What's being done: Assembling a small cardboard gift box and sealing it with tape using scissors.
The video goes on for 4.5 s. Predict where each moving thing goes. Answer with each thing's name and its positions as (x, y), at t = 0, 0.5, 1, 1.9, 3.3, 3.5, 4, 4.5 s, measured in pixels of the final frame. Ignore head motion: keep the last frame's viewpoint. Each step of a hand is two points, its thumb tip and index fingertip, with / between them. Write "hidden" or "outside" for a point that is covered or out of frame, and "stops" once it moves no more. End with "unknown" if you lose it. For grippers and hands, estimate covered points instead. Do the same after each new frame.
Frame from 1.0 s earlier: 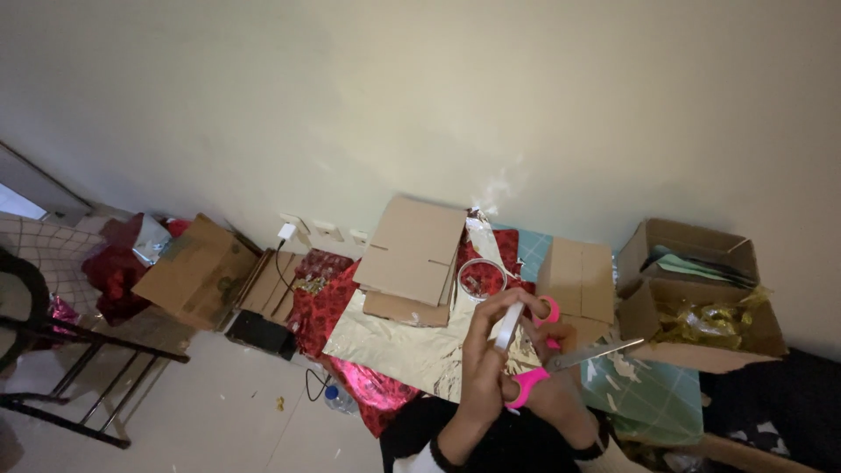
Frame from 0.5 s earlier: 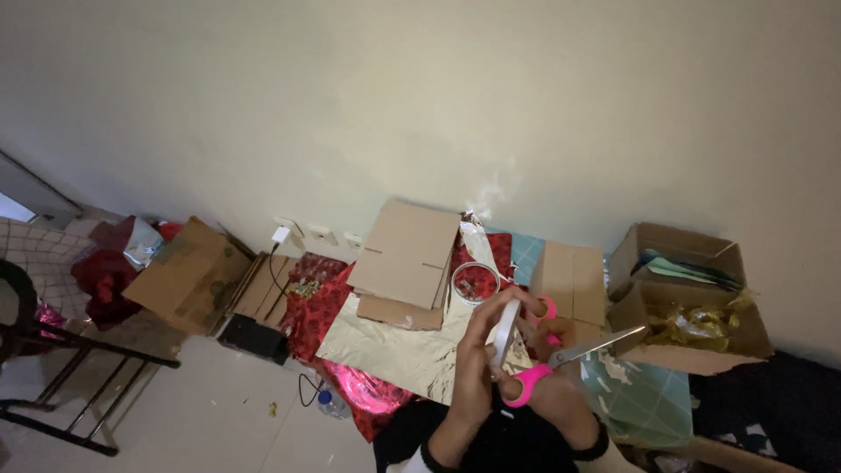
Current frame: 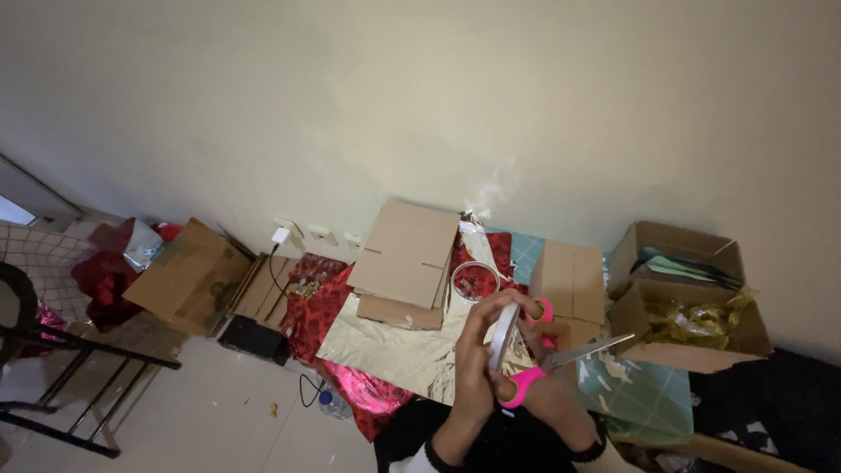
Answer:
white tape roll: (501, 338) (494, 328) (499, 338) (482, 332) (490, 345) (495, 344) (496, 350) (498, 352)
pink-handled scissors: (548, 359) (541, 348) (554, 335) (544, 336) (523, 341) (534, 342) (537, 336) (530, 335)
left hand: (489, 335)/(515, 299) (485, 352)/(498, 293) (509, 386)/(497, 296) (505, 357)/(499, 302) (514, 372)/(508, 311) (516, 374)/(508, 311) (517, 380)/(509, 313) (519, 378)/(513, 321)
right hand: (486, 368)/(504, 332) (498, 353)/(514, 321) (501, 359)/(526, 318) (502, 333)/(513, 321) (521, 351)/(514, 325) (520, 330)/(525, 323) (515, 337)/(536, 323) (524, 347)/(528, 324)

